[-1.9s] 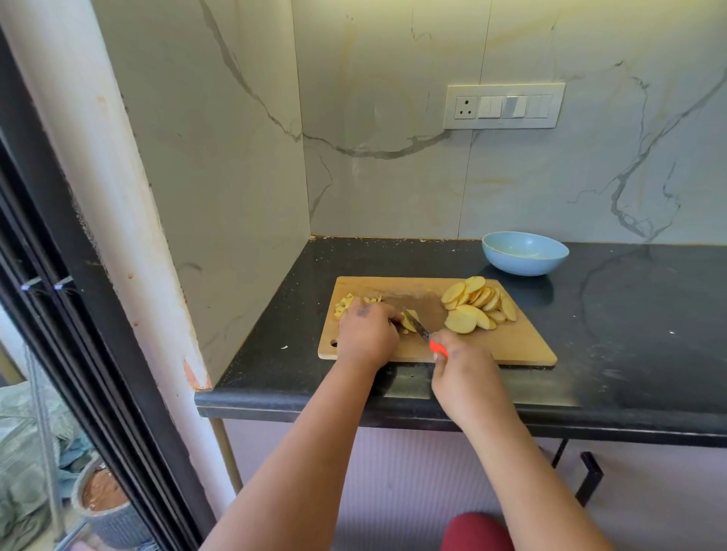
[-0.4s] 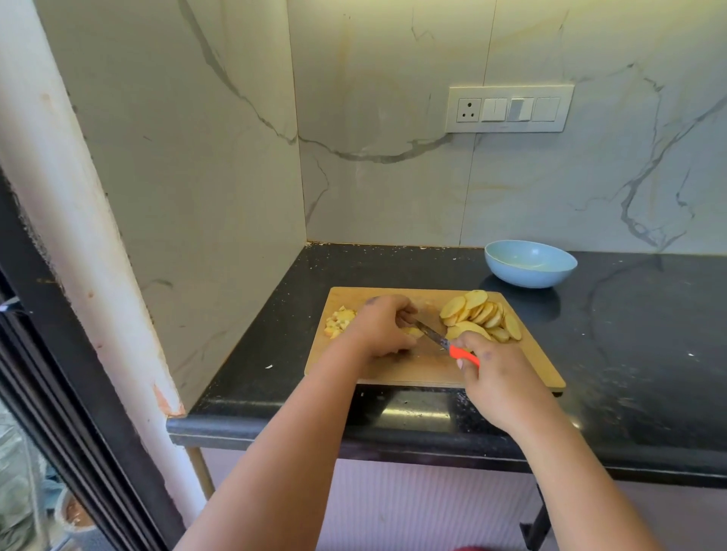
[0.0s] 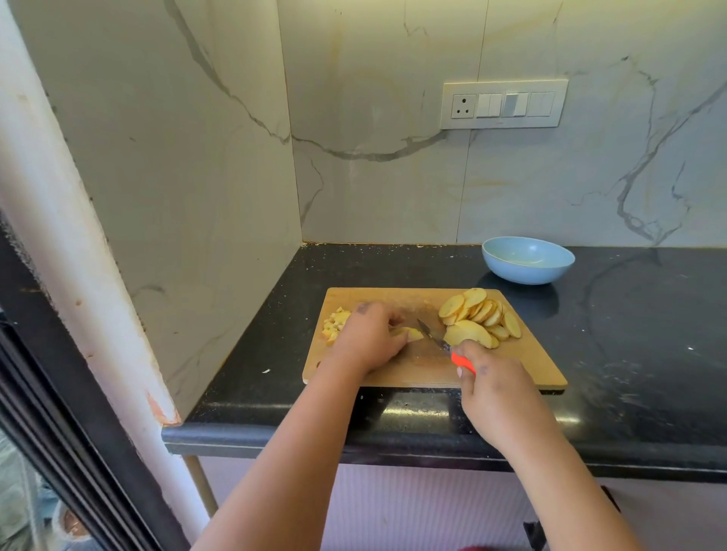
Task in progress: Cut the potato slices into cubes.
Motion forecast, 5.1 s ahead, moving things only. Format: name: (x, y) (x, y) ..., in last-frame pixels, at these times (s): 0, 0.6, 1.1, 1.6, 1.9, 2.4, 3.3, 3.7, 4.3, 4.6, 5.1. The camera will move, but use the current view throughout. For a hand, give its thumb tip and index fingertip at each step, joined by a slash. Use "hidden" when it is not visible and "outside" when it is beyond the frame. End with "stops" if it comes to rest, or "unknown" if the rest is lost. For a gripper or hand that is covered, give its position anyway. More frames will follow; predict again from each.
red-handled knife: (446, 348) (421, 342) (455, 357) (416, 347) (465, 375) (428, 361) (422, 366) (417, 358) (456, 299) stops
potato slice: (409, 334) (414, 335) (410, 338) (410, 337) (408, 338) (405, 338) (408, 339) (406, 338) (413, 338) (409, 333) (388, 332)
left hand: (407, 328)/(402, 316) (404, 331)/(405, 326) (398, 331)/(398, 322) (399, 334)/(394, 320) (397, 332)/(389, 317) (390, 334)/(382, 314) (383, 333)/(378, 312) (383, 332)/(379, 311) (413, 335)/(418, 319) (441, 343)/(429, 317) (379, 289)/(376, 276)
right hand: (461, 362)/(450, 348) (447, 375)/(427, 345) (471, 375)/(457, 359) (439, 376)/(419, 342) (485, 386)/(470, 376) (447, 382)/(427, 360) (439, 380)/(425, 365) (438, 376)/(422, 359) (466, 313)/(458, 299) (466, 319)/(460, 306) (470, 319)/(464, 304)

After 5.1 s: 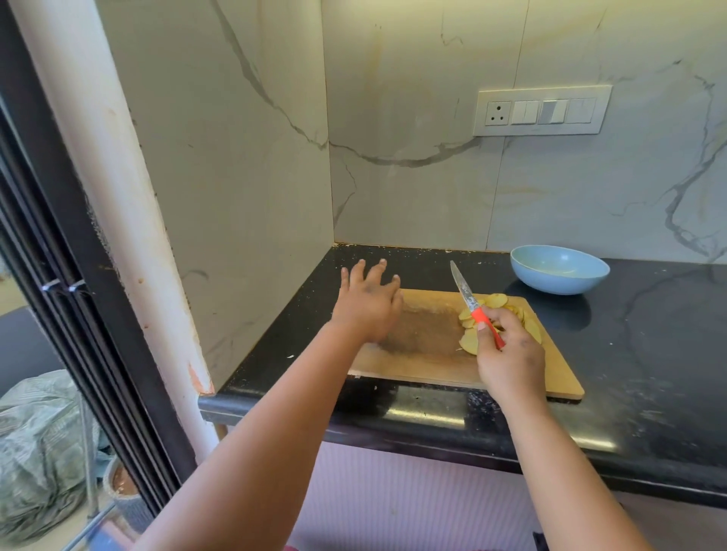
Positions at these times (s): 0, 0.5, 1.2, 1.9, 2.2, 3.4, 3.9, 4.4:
red-handled knife: (474, 306) (504, 299) (529, 303) (526, 303) (506, 312) (465, 366) (450, 353) (451, 354)
potato slice: (406, 330) (388, 328) hidden hidden hidden hidden hidden hidden
potato slice: hidden hidden (477, 302) (437, 335) (430, 340) stops
left hand: (399, 287)/(398, 276) (394, 293)/(392, 274) (490, 315)/(475, 287) (428, 318)/(424, 306) (437, 339)/(424, 315) (432, 335)/(429, 330) (410, 334)/(426, 329) (410, 332)/(426, 331)
right hand: (486, 322)/(481, 307) (514, 317)/(510, 304) (539, 320)/(535, 308) (534, 319)/(531, 306) (520, 330)/(515, 315) (490, 392)/(482, 379) (464, 372)/(456, 349) (483, 378)/(471, 357)

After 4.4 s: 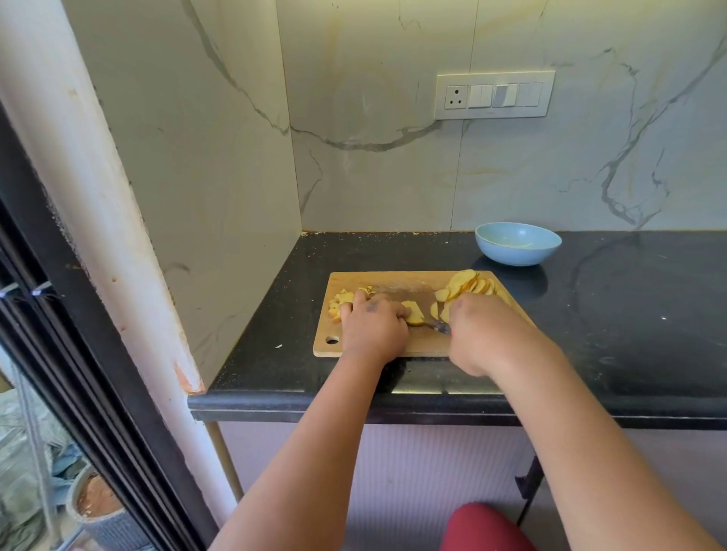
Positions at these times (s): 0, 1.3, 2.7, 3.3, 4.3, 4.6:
red-handled knife: (440, 326) (452, 315) (410, 315) (471, 292) (481, 278) (480, 279)
left hand: (395, 310)/(408, 309) (388, 314)/(400, 309) (385, 313)/(399, 317) (387, 314)/(399, 313) (431, 300)/(419, 295) (430, 302)/(422, 300)
right hand: (471, 344)/(458, 327) (470, 328)/(463, 319) (436, 347)/(421, 317) (486, 298)/(482, 298) (491, 297)/(487, 286) (491, 296)/(488, 285)

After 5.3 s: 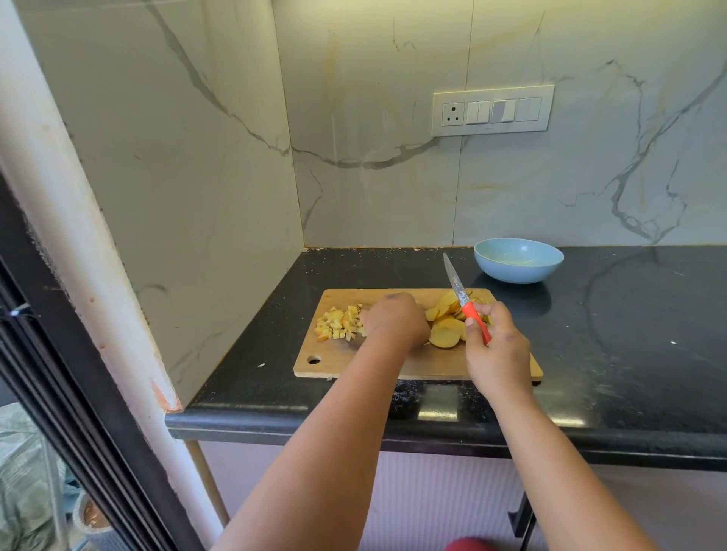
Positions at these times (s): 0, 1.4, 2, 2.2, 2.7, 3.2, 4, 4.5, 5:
red-handled knife: (463, 299) (429, 338) (426, 345) (426, 346) (422, 347) (403, 330) (420, 340) (408, 334) (426, 329)
left hand: (420, 317)/(405, 317) (398, 331)/(386, 348) (396, 332)/(393, 335) (395, 333)/(394, 337) (397, 332)/(397, 327) (395, 333)/(393, 336) (387, 327)/(385, 333) (391, 327)/(395, 330) (386, 325)/(384, 319)
right hand: (474, 317)/(471, 306) (439, 358)/(431, 342) (435, 361)/(428, 348) (437, 361)/(429, 350) (434, 367)/(427, 359) (426, 360)/(412, 340) (431, 354)/(424, 340) (432, 346)/(419, 339) (445, 338)/(439, 330)

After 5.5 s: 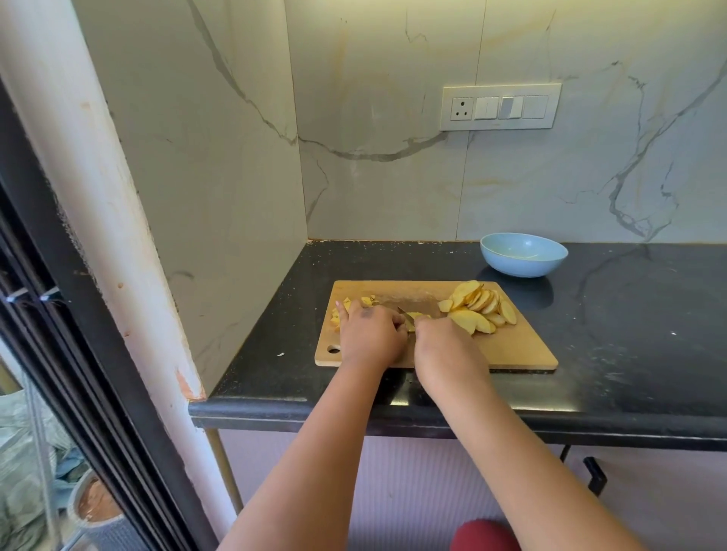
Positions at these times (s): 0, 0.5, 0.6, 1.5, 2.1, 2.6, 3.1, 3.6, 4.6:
red-handled knife: (408, 319) (444, 325) (435, 336) (469, 333) (464, 298) (462, 300) (516, 290) (502, 291) (445, 335)
potato slice: hidden hidden hidden hidden hidden hidden (462, 323) (463, 323) (419, 324)
left hand: (402, 316)/(404, 328) (394, 314)/(393, 313) (394, 316)/(395, 316) (394, 317)/(394, 317) (440, 324)/(431, 301) (395, 288)/(369, 275) (409, 296)/(408, 278) (462, 326)/(443, 314) (424, 322)/(415, 319)
right hand: (431, 353)/(421, 331) (463, 340)/(453, 333) (448, 349)/(440, 341) (487, 336)/(482, 338) (473, 311)/(468, 303) (473, 311)/(468, 303) (521, 301)/(519, 297) (511, 304)/(508, 296) (456, 351)/(446, 342)

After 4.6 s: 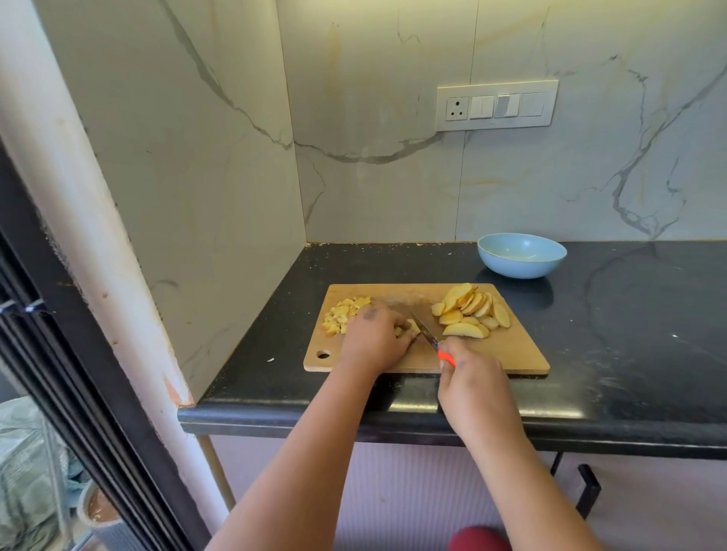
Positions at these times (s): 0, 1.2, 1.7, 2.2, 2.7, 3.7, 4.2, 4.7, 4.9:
red-handled knife: (433, 340) (427, 342) (431, 345) (428, 326) (405, 335) (408, 340) (480, 312) stops
left hand: (414, 326)/(407, 323) (395, 327)/(404, 325) (385, 328)/(401, 325) (382, 331)/(400, 324) (375, 330)/(392, 328) (372, 331)/(391, 329) (405, 319)/(392, 319) (425, 310)/(404, 308) (430, 318)/(411, 327)
right hand: (444, 356)/(435, 346) (453, 366)/(433, 345) (442, 359)/(433, 348) (436, 339)/(429, 331) (433, 366)/(418, 346) (435, 370)/(421, 349) (491, 320)/(484, 319) (489, 332)/(482, 323) (487, 334)/(482, 323)

